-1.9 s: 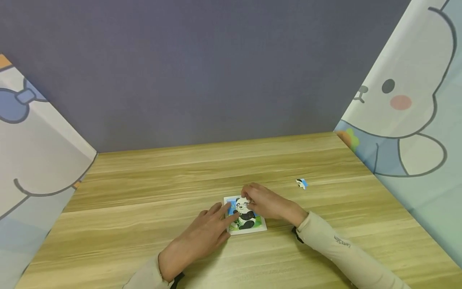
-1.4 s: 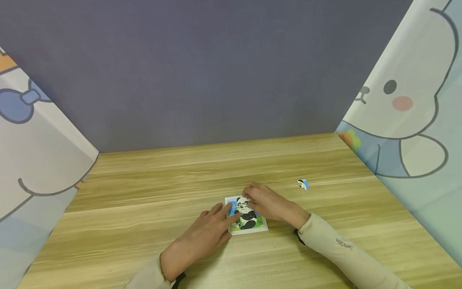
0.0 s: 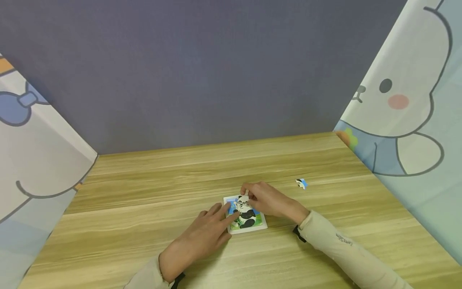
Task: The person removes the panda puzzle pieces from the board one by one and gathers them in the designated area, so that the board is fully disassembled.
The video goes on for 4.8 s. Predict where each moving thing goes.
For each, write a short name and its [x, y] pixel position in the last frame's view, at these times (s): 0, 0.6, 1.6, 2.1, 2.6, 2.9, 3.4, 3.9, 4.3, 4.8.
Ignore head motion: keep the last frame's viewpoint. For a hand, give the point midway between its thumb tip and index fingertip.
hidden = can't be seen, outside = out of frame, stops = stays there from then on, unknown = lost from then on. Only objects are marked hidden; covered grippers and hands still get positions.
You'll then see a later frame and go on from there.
puzzle piece with panda face: [243, 201] [253, 191] [280, 175] [283, 183] [284, 184] stops
right hand: [245, 203] [255, 191] [285, 175] [287, 184] [288, 186] [289, 185] [289, 187] [286, 182] [273, 187] [247, 193]

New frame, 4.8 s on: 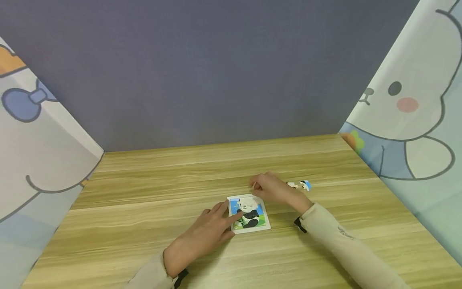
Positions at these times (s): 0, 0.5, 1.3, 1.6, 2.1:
right hand: [250, 193] [237, 203] stops

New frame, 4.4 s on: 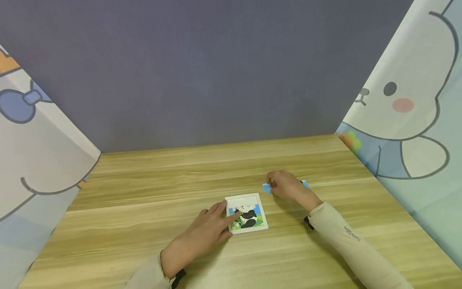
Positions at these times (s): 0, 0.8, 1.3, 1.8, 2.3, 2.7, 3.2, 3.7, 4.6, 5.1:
puzzle piece with panda shoulder and blue sky: [255, 211] [255, 211] [256, 210] [256, 210] [256, 209] [257, 210] [260, 209] [281, 197] [309, 197] [310, 197]
left hand: [236, 228] [236, 229] [246, 235] stops
right hand: [271, 189] [254, 217] [253, 216] [254, 216] [255, 214] [256, 212] [262, 211] [284, 199] [312, 199] [312, 200]

